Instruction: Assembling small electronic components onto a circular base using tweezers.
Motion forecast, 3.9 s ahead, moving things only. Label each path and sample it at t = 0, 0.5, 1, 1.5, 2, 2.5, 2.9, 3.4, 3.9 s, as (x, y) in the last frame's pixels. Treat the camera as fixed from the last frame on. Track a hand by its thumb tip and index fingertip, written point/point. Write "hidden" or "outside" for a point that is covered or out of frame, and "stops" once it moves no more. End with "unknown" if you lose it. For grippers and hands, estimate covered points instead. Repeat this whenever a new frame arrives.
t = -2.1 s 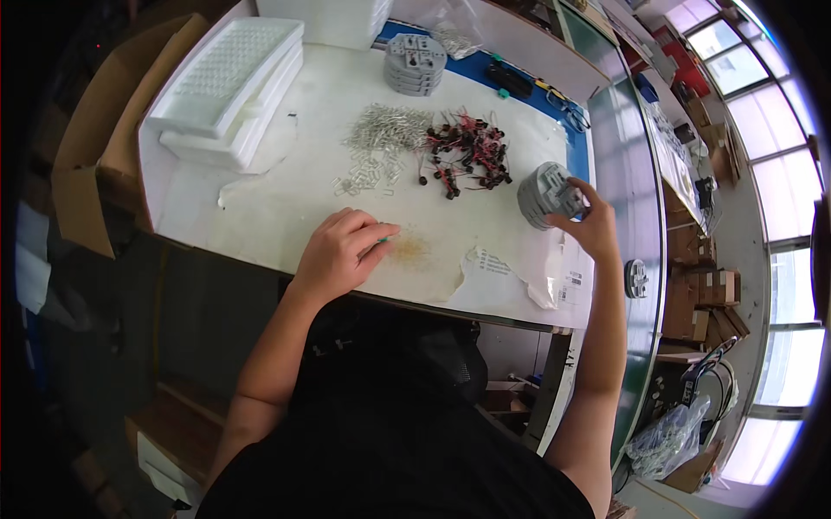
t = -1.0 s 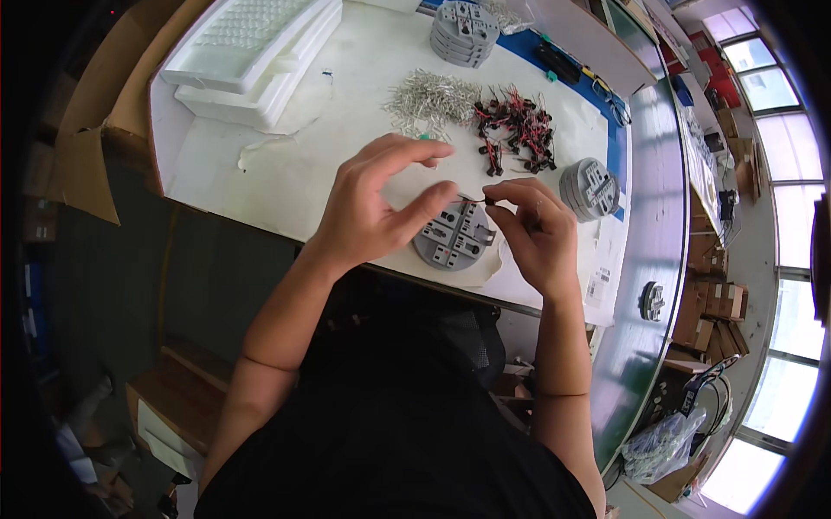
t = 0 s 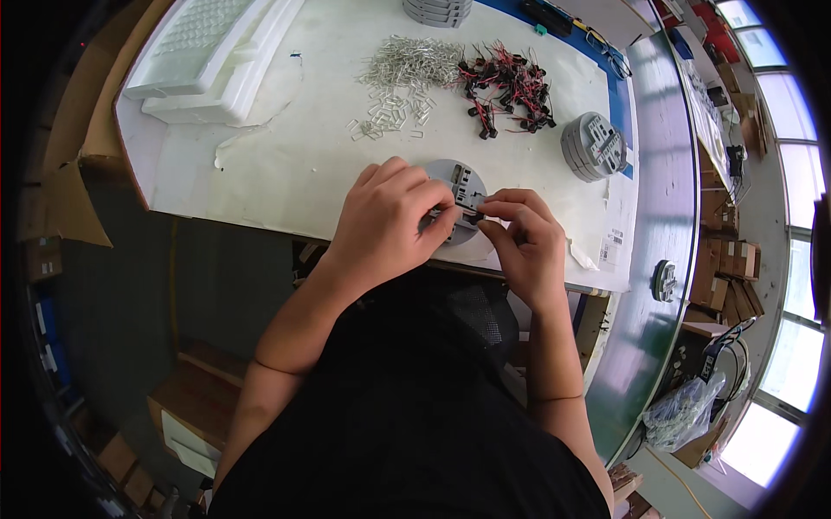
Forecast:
metal tweezers: (483, 215) (469, 238) (541, 218) (441, 110) (494, 136) (480, 148) (483, 150) (536, 157) (534, 162)
small green block: (428, 134) (440, 145) (440, 147) (411, 169) (403, 186) (436, 181) (440, 173) (413, 156) (461, 173)
left hand: (448, 210)/(440, 205) (460, 204)/(457, 158) (457, 209)/(453, 156) (443, 205)/(431, 175) (403, 200)/(392, 186) (438, 190)/(439, 160) (443, 183)/(444, 161) (409, 156)/(415, 137) (463, 183)/(467, 161)
right hand: (481, 226)/(483, 209) (482, 229)/(477, 224) (528, 194)/(495, 224) (430, 131)/(435, 128) (469, 170)/(473, 162) (461, 178)/(470, 169) (464, 175)/(469, 173) (517, 155)/(509, 160) (515, 160)/(504, 161)

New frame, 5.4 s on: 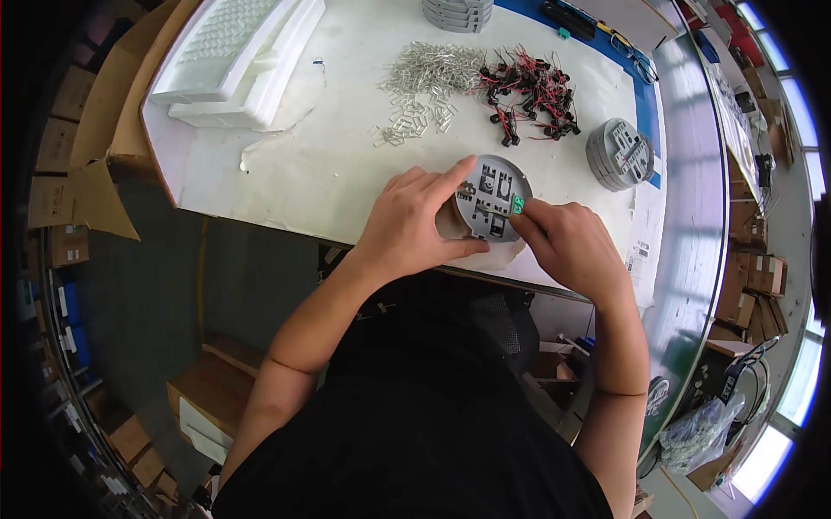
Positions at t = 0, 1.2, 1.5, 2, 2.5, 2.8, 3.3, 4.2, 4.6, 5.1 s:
round gray plastic base: (492, 199) (495, 200) (495, 200) (494, 195) (703, 192) (708, 256) (696, 324) stops
round gray plastic base: (627, 152) (627, 152) (627, 152) (627, 152) (627, 152) (627, 152) (630, 151) (454, 207) (453, 200) (458, 199)
metal tweezers: (508, 215) (486, 209) (485, 208) (504, 203) (707, 205) (687, 185) (655, 158) (563, 120) (500, 104) (486, 142)
small green block: (517, 204) hidden hidden hidden (443, 185) (407, 180) (412, 160) (451, 165) (444, 156) (445, 153)
left hand: (475, 250)/(473, 158) (475, 251)/(480, 161) (477, 250)/(478, 160) (464, 238)/(467, 158) (444, 194)/(455, 179) (419, 183)/(422, 170) (415, 178)/(423, 162) (463, 247)/(462, 165) (467, 248)/(458, 155) (468, 246)/(455, 149)
right hand: (516, 220)/(532, 231) (502, 216)/(520, 225) (505, 218)/(517, 222) (518, 222)/(530, 218) (694, 204)/(700, 190) (716, 267)/(717, 276) (644, 165)/(645, 183) (469, 112)/(467, 100) (488, 136)/(501, 137) (473, 163)/(489, 174)

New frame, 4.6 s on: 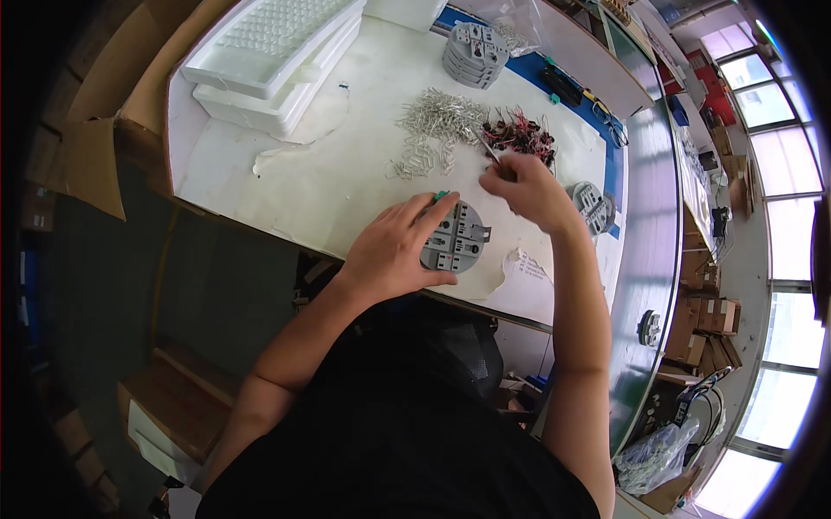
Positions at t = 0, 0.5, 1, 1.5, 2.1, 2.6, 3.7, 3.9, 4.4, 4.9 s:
metal tweezers: (493, 157) (475, 189) (483, 186) (517, 193) (567, 197) (533, 178) (531, 248) (522, 250) (524, 258) (515, 265)
small green block: (441, 196) (443, 194) (440, 192) (451, 201) (463, 209) stops
left hand: (450, 280)/(456, 197) (450, 279)/(454, 191) (447, 282)/(451, 192) (460, 215)/(455, 194) (465, 224)/(463, 207) (465, 231)/(471, 192) (475, 252)/(473, 246) (473, 253)/(469, 250) (464, 259)/(465, 251) (462, 260)/(462, 254)
right hand: (479, 184)/(488, 186) (463, 205)/(473, 217) (466, 207)/(473, 215) (495, 198)/(485, 207) (550, 189)/(537, 193) (515, 192)/(518, 187) (483, 259)/(489, 243) (478, 261)/(484, 246) (478, 269)/(484, 253) (475, 270)/(479, 254)

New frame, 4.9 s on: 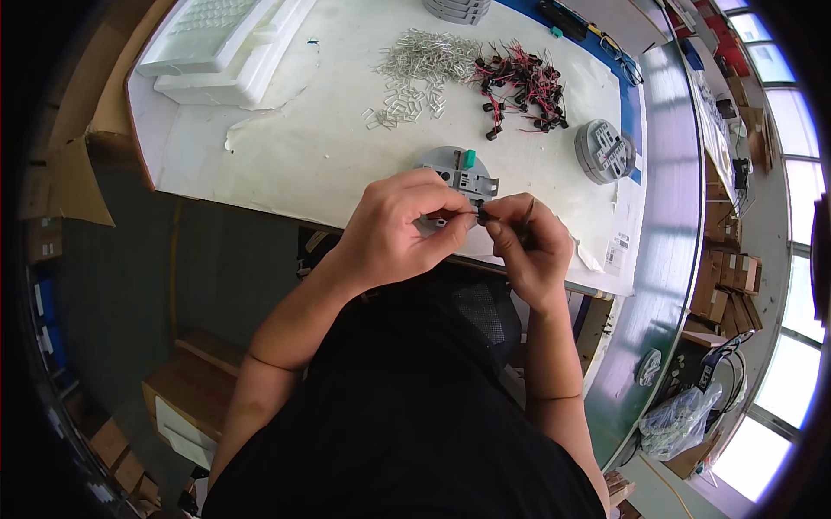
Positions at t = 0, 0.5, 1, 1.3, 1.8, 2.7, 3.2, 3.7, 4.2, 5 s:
round gray plastic base: (454, 186) (454, 186) (447, 187) (444, 187) (446, 190) (481, 204) (487, 197) stops
metal tweezers: (527, 218) (529, 201) (470, 195) (483, 198) (571, 182) (509, 178) (494, 211) (473, 208) stops
small green block: (467, 158) (467, 158) (467, 158) (467, 158) (467, 158) (497, 222) (501, 204) (503, 201) (503, 196) hidden
black buzzer with red wires: (484, 217) (492, 206) (475, 202) (466, 200) (473, 204) hidden hidden hidden hidden hidden
left hand: (464, 216)/(463, 210) (451, 205)/(445, 202) (456, 202)/(454, 187) (448, 200)/(447, 184) (453, 204)/(449, 194) (438, 217)/(463, 168) (460, 247)/(458, 153) (465, 247)/(458, 152) stops
right hand: (482, 226)/(485, 207) (489, 216)/(497, 193) (486, 207)/(487, 204) (480, 208)/(482, 204) (530, 157)/(510, 197) (519, 177)/(513, 207) (492, 213)/(510, 232) (480, 212)/(498, 233) (481, 212)/(503, 233) (480, 205)/(500, 224)

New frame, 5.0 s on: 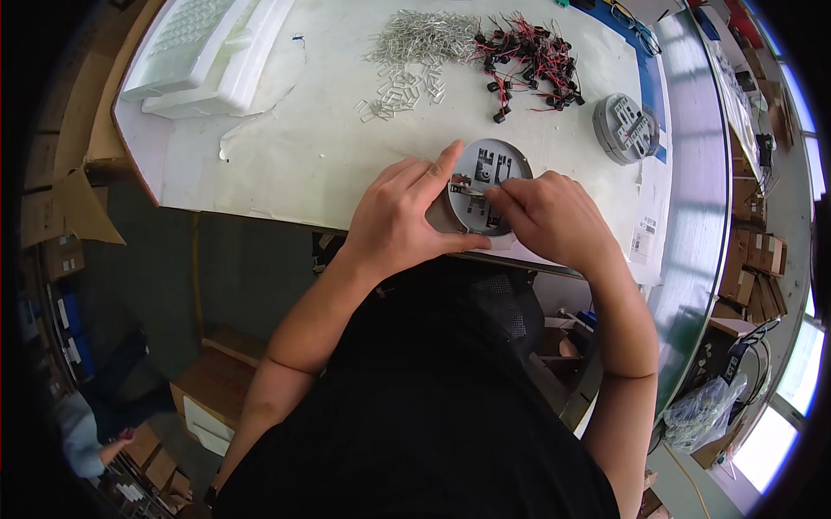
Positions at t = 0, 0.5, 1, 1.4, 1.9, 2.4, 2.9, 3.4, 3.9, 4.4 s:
round gray plastic base: (490, 187) (490, 189) (487, 188) (541, 207) (712, 233) (725, 274) stops
round gray plastic base: (627, 127) (627, 127) (627, 127) (627, 127) (627, 127) (643, 115) (468, 186) (461, 194) stops
metal tweezers: (483, 195) (481, 193) (481, 193) (501, 263) (614, 178) (667, 131) (520, 145) (583, 143) (581, 187) (579, 208)
small green block: hidden hidden hidden hidden (415, 158) (411, 133) (437, 138) (419, 112) (477, 181) (476, 198)
black buzzer with red wires: hidden hidden hidden hidden hidden hidden hidden (536, 138) (512, 189) (506, 208)
left hand: (481, 241)/(460, 138) (485, 240)/(460, 138) (478, 234)/(461, 138) (437, 187)/(452, 168) (421, 165)/(431, 143) (434, 177)/(437, 137) (466, 222)/(460, 131) (462, 181)/(451, 117) (498, 211)/(499, 178) (490, 210)/(489, 199)
right hand: (491, 195)/(516, 213) (493, 197)/(517, 216) (496, 203)/(520, 215) (516, 220)/(542, 191) (712, 217)/(712, 232) (659, 137)/(660, 152) (514, 158)/(525, 161) (537, 145)/(528, 128) (515, 193)/(517, 171) (508, 211)/(513, 188)

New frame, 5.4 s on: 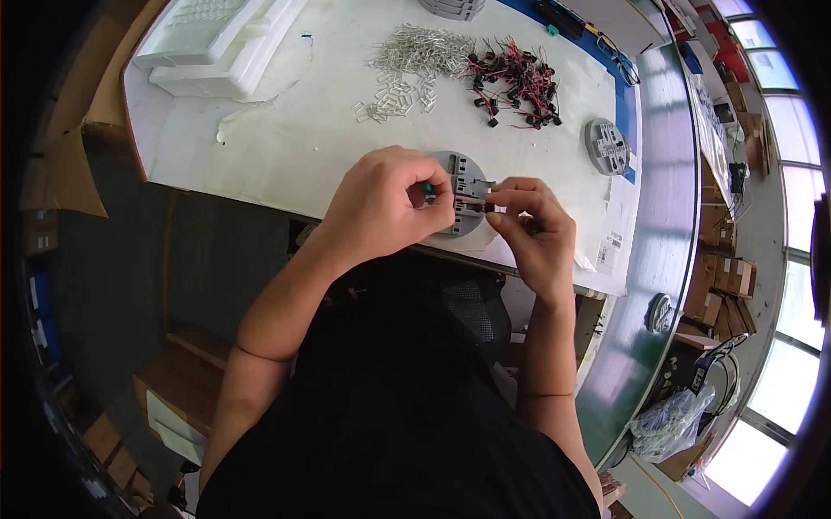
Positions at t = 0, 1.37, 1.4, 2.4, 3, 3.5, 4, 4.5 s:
round gray plastic base: (449, 195) (444, 198) (443, 199) (432, 191) (439, 191) stops
metal tweezers: (530, 224) (555, 190) (568, 189) (437, 90) (502, 94) (506, 103) (482, 129) (491, 127)
small green block: (427, 189) (441, 140) (439, 139) (408, 152) (423, 155) stops
black buzzer with red wires: (488, 208) (469, 208) stops
left hand: (441, 204)/(437, 199) (459, 197)/(458, 141) (459, 195)/(458, 141) (423, 220)/(411, 128) (439, 227)/(425, 131) stops
right hand: (489, 216)/(491, 201) (539, 168)/(510, 208) (546, 165)/(516, 206) (432, 112)/(447, 109) (479, 120)/(481, 117) (493, 127)/(497, 126) (465, 155)/(479, 139) (470, 149)/(481, 156)

